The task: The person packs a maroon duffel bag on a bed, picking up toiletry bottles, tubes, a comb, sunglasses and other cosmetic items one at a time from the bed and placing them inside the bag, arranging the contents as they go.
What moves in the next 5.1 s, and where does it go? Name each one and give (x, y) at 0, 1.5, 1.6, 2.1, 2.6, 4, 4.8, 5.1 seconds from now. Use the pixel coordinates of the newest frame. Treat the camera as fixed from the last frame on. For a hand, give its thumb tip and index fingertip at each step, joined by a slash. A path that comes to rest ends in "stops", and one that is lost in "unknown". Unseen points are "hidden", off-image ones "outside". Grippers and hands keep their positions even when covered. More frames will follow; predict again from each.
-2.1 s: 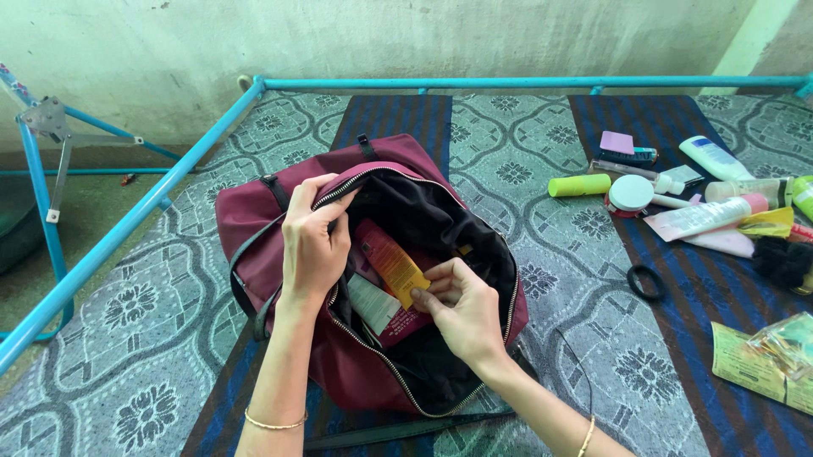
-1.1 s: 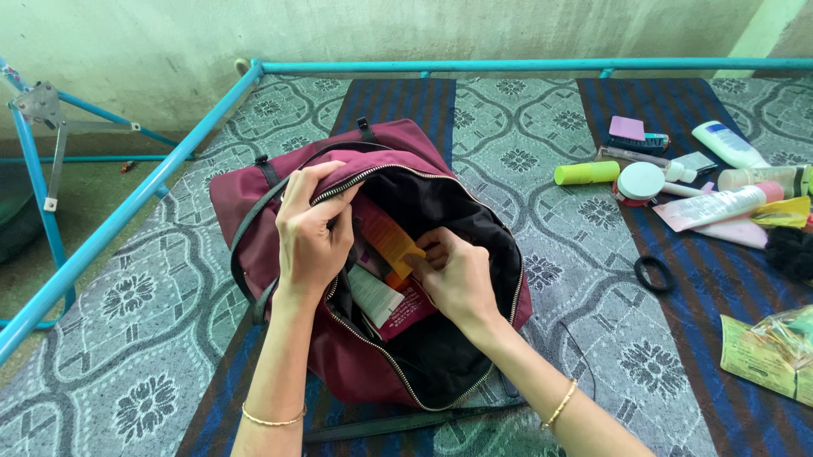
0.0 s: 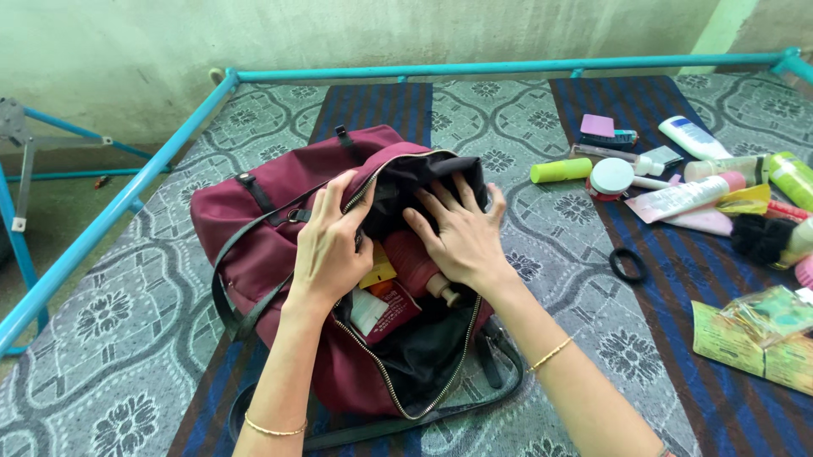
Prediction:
maroon duffel bag: (352, 269) (354, 250) stops
clear glass perfume bottle: (771, 315) (719, 321) (684, 316) (633, 316) (635, 308) (535, 272) (509, 273) (485, 265)
pale yellow spray bottle with white cap: (800, 241) (800, 241) (780, 229) (632, 246) (654, 247) stops
pink and teal handheld fan: (805, 270) (811, 279) (776, 276) (664, 276) (697, 271) stops
pale pink box: hidden outside (802, 351) (695, 349) (746, 348) stops
left hand: (362, 238)/(374, 180) (641, 293)/(628, 258) (634, 292)/(622, 259) (615, 288)/(601, 257) (617, 338)/(606, 284) (520, 299)/(532, 244) (495, 303)/(510, 233) (440, 265)/(438, 238)
right hand: (409, 216)/(420, 187) outside (801, 238)/(800, 222) (672, 236)/(678, 213) (658, 234)/(658, 210) (569, 280)/(568, 245) (528, 276)/(511, 261) (514, 268)/(511, 249)

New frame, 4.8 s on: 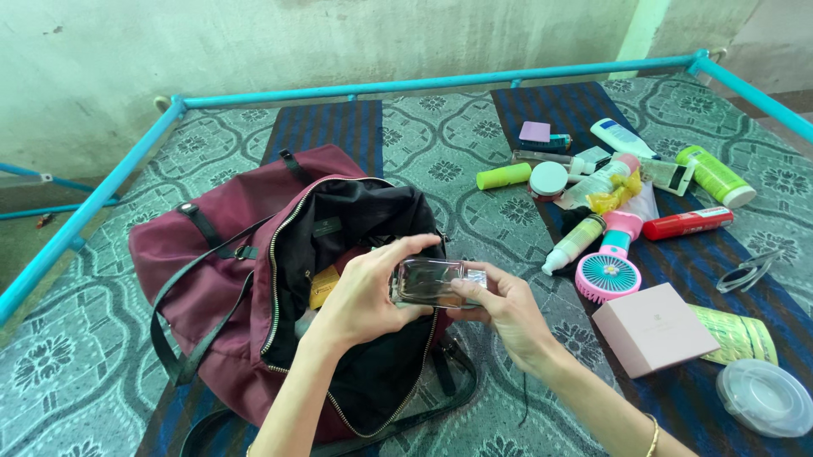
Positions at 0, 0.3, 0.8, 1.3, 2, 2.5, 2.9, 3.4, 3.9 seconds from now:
maroon duffel bag: (295, 288) (295, 288) (305, 289) (315, 286) (313, 287) (312, 287) (311, 286) (312, 285) (301, 285)
clear glass perfume bottle: (434, 282) (420, 275) (399, 267) (359, 270) (338, 271) (320, 276) (314, 264) (316, 260) (331, 257)
left hand: (426, 312)/(434, 243) (369, 280)/(364, 254) (312, 263)/(334, 227) (261, 239)/(292, 208) (268, 235)/(291, 203) (269, 237)/(285, 188) (261, 230)/(276, 181) (265, 236)/(283, 183) (286, 243)/(305, 192)
right hand: (460, 281)/(447, 268) (448, 275)/(447, 256) (426, 274)/(428, 249) (365, 286)/(378, 255) (331, 302)/(360, 255) (349, 315)/(348, 294) (342, 293)/(338, 278) (334, 275)/(338, 267) (377, 242)/(375, 214)

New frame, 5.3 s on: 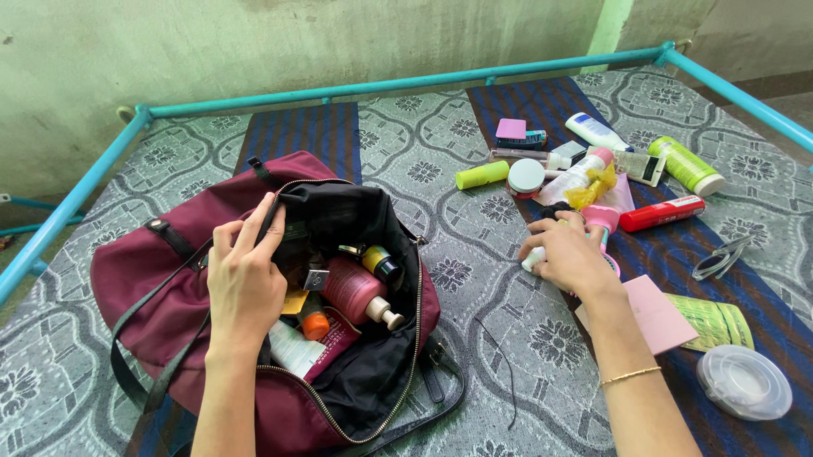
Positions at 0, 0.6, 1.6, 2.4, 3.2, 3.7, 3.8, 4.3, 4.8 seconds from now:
pale yellow spray bottle with white cap: (544, 250) (531, 225) (367, 240) (281, 287) (283, 283) stops
left hand: (263, 261)/(283, 205) (263, 261)/(283, 204) (254, 288)/(276, 222) (213, 279)/(251, 245) (213, 273)/(252, 240) (223, 274)/(258, 242) (228, 273)/(261, 241) (239, 272)/(270, 242) (239, 273)/(271, 244)
right hand: (538, 276)/(522, 260) (522, 218)/(525, 196) (417, 241)/(417, 235) (309, 313)/(302, 300) (316, 310)/(296, 296) (332, 322)/(294, 297) (337, 311)/(310, 297) (497, 238)/(496, 223) (525, 256)/(527, 242)

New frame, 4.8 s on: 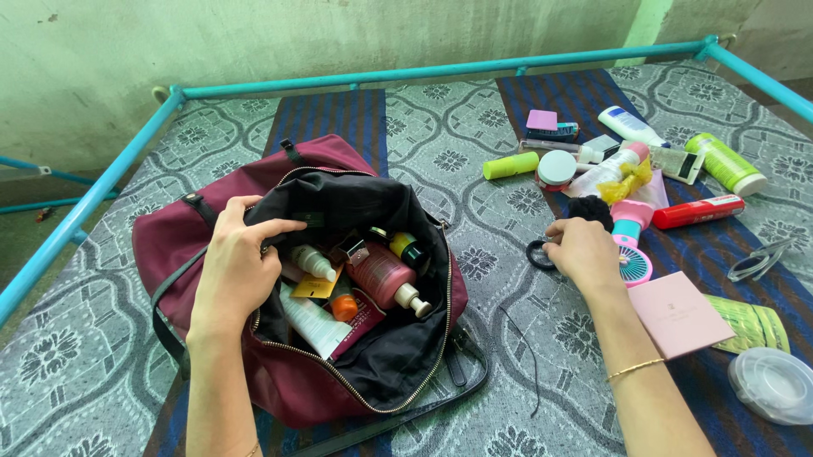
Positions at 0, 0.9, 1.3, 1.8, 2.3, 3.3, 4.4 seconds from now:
black hair tie ring: (542, 254) (440, 225) (368, 283) (364, 316) (378, 314) (378, 314) hidden
fluffy black scrunchie: (589, 212) (589, 212) (589, 212) (589, 212) (589, 212) (578, 216) (379, 272)
left hand: (268, 251)/(299, 224) (264, 250)/(293, 213) (261, 250)/(289, 207) (261, 252)/(289, 209) stops
right hand: (548, 249)/(550, 234) (457, 219)/(465, 208) (386, 275)/(386, 266) (363, 308)/(368, 289) (496, 212)/(505, 197) (560, 235)/(585, 217) (388, 300)/(391, 275)

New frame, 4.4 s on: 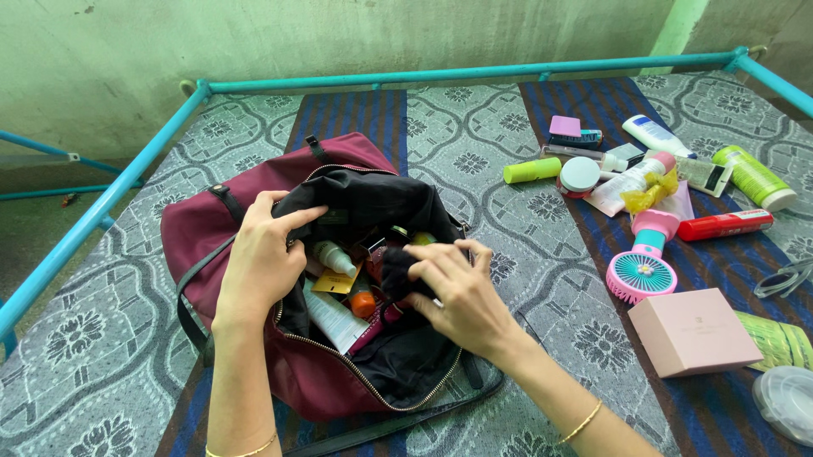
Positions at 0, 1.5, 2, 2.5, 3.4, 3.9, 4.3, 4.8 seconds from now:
fluffy black scrunchie: (403, 272) (393, 320) stops
pink and teal handheld fan: (644, 261) (644, 261) (642, 260) (639, 258) (624, 257) (622, 257) (611, 251) (551, 221)
right hand: (409, 301)/(414, 276) (561, 239)/(579, 211) (597, 278)/(639, 237) (598, 289)/(637, 239) (626, 288)/(664, 240) (611, 289)/(652, 260) (606, 279)/(644, 249) (546, 256)/(575, 217)

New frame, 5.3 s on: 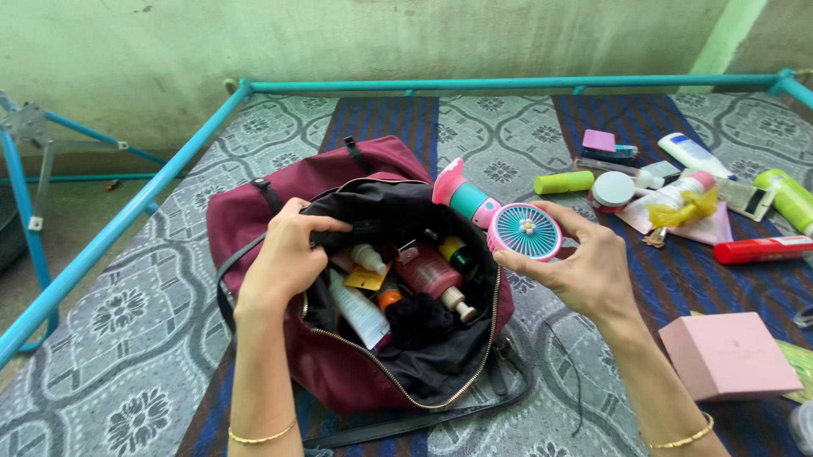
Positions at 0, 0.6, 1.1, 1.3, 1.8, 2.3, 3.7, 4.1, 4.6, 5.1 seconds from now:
pink and teal handheld fan: (506, 220) (399, 282) (358, 282) (349, 282) (346, 288) (344, 277) (335, 268) stops
pale pink box: (729, 355) (729, 355) (729, 355) (729, 355) (729, 355) (729, 355) (678, 333) (621, 298) (592, 291) (529, 270)
left hand: (314, 252)/(347, 225) (304, 237)/(339, 203) (297, 238)/(336, 200) (296, 237)/(334, 199) (296, 231)/(336, 194) (304, 230)/(341, 192) (323, 228)/(351, 197) stops
right hand: (500, 260)/(533, 207) (401, 325)/(422, 257) (359, 326)/(390, 252) (365, 325)/(381, 258) (361, 332)/(368, 279) (351, 303)/(357, 253) (641, 367)/(704, 308) (587, 332)/(633, 271) (569, 326)/(615, 268) (511, 312)/(552, 246)

